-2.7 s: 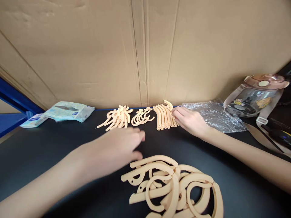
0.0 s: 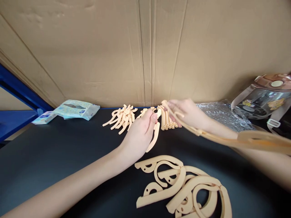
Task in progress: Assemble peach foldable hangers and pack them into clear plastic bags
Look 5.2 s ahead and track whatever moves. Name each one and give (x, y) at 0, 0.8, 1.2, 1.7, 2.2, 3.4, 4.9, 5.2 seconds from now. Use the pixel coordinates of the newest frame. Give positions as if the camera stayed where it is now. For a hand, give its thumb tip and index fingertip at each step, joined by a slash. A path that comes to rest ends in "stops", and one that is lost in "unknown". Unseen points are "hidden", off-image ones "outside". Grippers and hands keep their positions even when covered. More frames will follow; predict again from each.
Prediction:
peach foldable hanger: (216, 136) (155, 96) (152, 109) (148, 128) (154, 143) (164, 105) (157, 105) (164, 123)
peach hanger hook: hidden hidden hidden hidden hidden (160, 123) (153, 116) hidden
left hand: (156, 113)/(155, 125) (141, 91)/(158, 106) (152, 104)/(156, 109) (163, 123)/(150, 130) (161, 115)/(167, 113) (162, 106)/(156, 119) (153, 107)/(155, 111) (162, 111)/(164, 120)
right hand: (167, 105)/(168, 113) (191, 82)/(188, 83) (175, 107)/(177, 106) (173, 121)/(166, 122) (175, 100)/(175, 104) (173, 103)/(168, 102) (171, 108)/(172, 105) (169, 110)/(166, 114)

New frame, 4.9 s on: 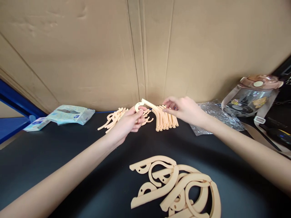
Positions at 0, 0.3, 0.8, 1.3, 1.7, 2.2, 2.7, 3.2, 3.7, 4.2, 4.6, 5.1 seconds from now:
peach foldable hanger: (151, 108) (158, 124) (154, 114) (177, 104) (163, 110) hidden hidden hidden hidden hidden hidden hidden
peach foldable hanger: (157, 179) (157, 179) (157, 179) (157, 179) (157, 179) (159, 176) (173, 140) (194, 136) (188, 126) (144, 120) (143, 134) (144, 138)
small peach hanger clip: hidden hidden (149, 136) (134, 120) (114, 114) (102, 128) hidden hidden hidden hidden hidden hidden
small peach hanger clip: hidden hidden hidden hidden hidden hidden hidden (149, 134) (121, 131) hidden hidden hidden
left hand: (145, 110)/(147, 113) (154, 114)/(156, 121) (153, 115)/(152, 127) (136, 111)/(139, 117) (124, 114)/(119, 108) (143, 164)/(143, 164) (151, 114)/(151, 121) (155, 105)/(150, 121) (142, 104)/(137, 109) (154, 114)/(155, 118) (163, 125)/(160, 135) (163, 133)/(161, 139)
right hand: (164, 110)/(164, 107) (161, 111)/(159, 116) (160, 117)/(157, 117) (169, 93)/(165, 98) (163, 114)/(162, 116) (164, 120)/(160, 122) (155, 120)/(155, 123) (162, 108)/(162, 113) (175, 88)/(174, 94) (175, 109)/(177, 108) (160, 124)/(160, 129) (173, 129)/(161, 129)

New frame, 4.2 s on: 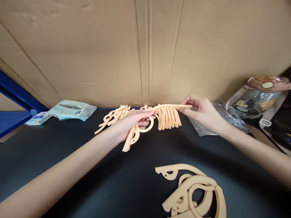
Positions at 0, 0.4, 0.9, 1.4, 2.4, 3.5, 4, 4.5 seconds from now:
peach foldable hanger: (148, 118) (147, 132) (148, 137) (142, 131) (140, 132) (142, 132) (143, 132) (145, 136)
peach hanger arm: hidden hidden hidden (183, 138) (169, 113) (169, 117) (168, 117) (170, 123)
left hand: (158, 113)/(159, 117) (168, 124)/(164, 134) (167, 133)/(165, 138) (156, 126)/(152, 134) (152, 122)/(159, 126) (154, 119)/(159, 123) (158, 113)/(155, 124) (167, 120)/(161, 135)
right hand: (180, 108)/(182, 108) (164, 123)/(164, 128) (177, 129)/(164, 129) (164, 123)/(159, 126) (170, 114)/(166, 114) (172, 120)/(164, 120) (171, 119)/(165, 119) (173, 126)/(165, 126)

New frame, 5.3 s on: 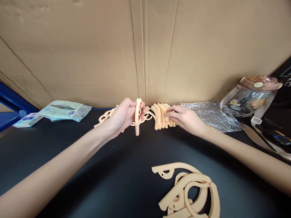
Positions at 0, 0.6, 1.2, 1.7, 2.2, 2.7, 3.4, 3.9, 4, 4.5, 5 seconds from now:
peach foldable hanger: (138, 115) (154, 118) (159, 103) (209, 131) (201, 135) (155, 98) (163, 116) (168, 100) stops
peach hanger hook: hidden hidden hidden (184, 143) (123, 102) hidden hidden hidden hidden hidden hidden
left hand: (140, 103)/(142, 110) (158, 109)/(152, 113) (155, 106)/(153, 113) (180, 135)/(182, 148) (130, 104)/(124, 104) (145, 101)/(150, 106) (157, 118)/(154, 131) (113, 108)/(110, 111) (114, 111)/(111, 110) (122, 123)/(120, 125) (121, 123)/(125, 123)
right hand: (170, 117)/(164, 117) (154, 117)/(152, 120) (168, 103)/(159, 98) (172, 94)/(167, 101) (186, 84)/(183, 86) (170, 99)/(174, 98) (167, 111)/(164, 116) (164, 100)/(166, 105) (165, 98)/(167, 102) (164, 99)/(167, 104) (171, 101)/(169, 101)

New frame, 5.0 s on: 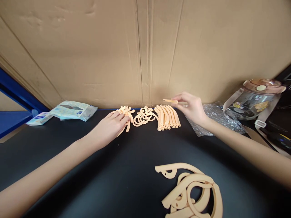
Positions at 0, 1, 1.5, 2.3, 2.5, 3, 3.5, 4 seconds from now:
peach foldable hanger: (172, 101) (169, 114) (175, 109) (170, 115) (171, 115) hidden hidden hidden
peach foldable hanger: (181, 173) (181, 173) (181, 173) (181, 173) (181, 173) (181, 158) (191, 141) (206, 110)
small peach hanger clip: hidden hidden hidden hidden hidden hidden (152, 131) (141, 119)
peach hanger hook: hidden (139, 104) (146, 109) hidden hidden hidden hidden hidden
left hand: (126, 123)/(129, 123) (138, 99)/(142, 102) (149, 102)/(149, 106) (162, 129)/(161, 123) (161, 133)/(159, 126) (165, 144)/(161, 142) (154, 111)/(156, 122) (140, 108)/(138, 116)
right hand: (174, 103)/(172, 102) (169, 118)/(166, 117) (173, 92)/(169, 95) (169, 114)/(167, 110) (171, 117)/(169, 115) (170, 146)/(171, 148) (171, 111)/(168, 113) (175, 95)/(173, 99)

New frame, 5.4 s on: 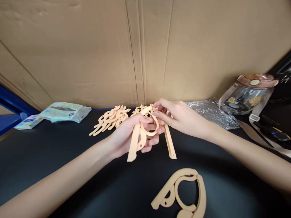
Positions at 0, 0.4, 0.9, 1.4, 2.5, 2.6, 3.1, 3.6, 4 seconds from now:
peach foldable hanger: (148, 124) (143, 130) (141, 148) (147, 144) (162, 110) (164, 109) (184, 132) (174, 116) (153, 102)
peach hanger arm: hidden hidden (170, 98) (165, 104) hidden hidden hidden hidden hidden
peach hanger hook: hidden hidden hidden hidden hidden hidden (151, 126) (137, 109) hidden
left hand: (153, 122)/(162, 126) (154, 123)/(158, 127) (154, 119)/(154, 137) (161, 120)/(148, 136) (143, 104)/(142, 118) (145, 104)/(141, 119) (154, 117)/(150, 131) (144, 103)/(140, 107) (150, 104)/(148, 114)
right hand: (155, 111)/(154, 110) (163, 115)/(158, 116) (167, 98)/(165, 102) (162, 101)/(163, 99) (157, 106)/(156, 110) (159, 103)/(157, 108) (165, 114)/(159, 115) (174, 84)/(175, 88) (169, 99)/(172, 97)

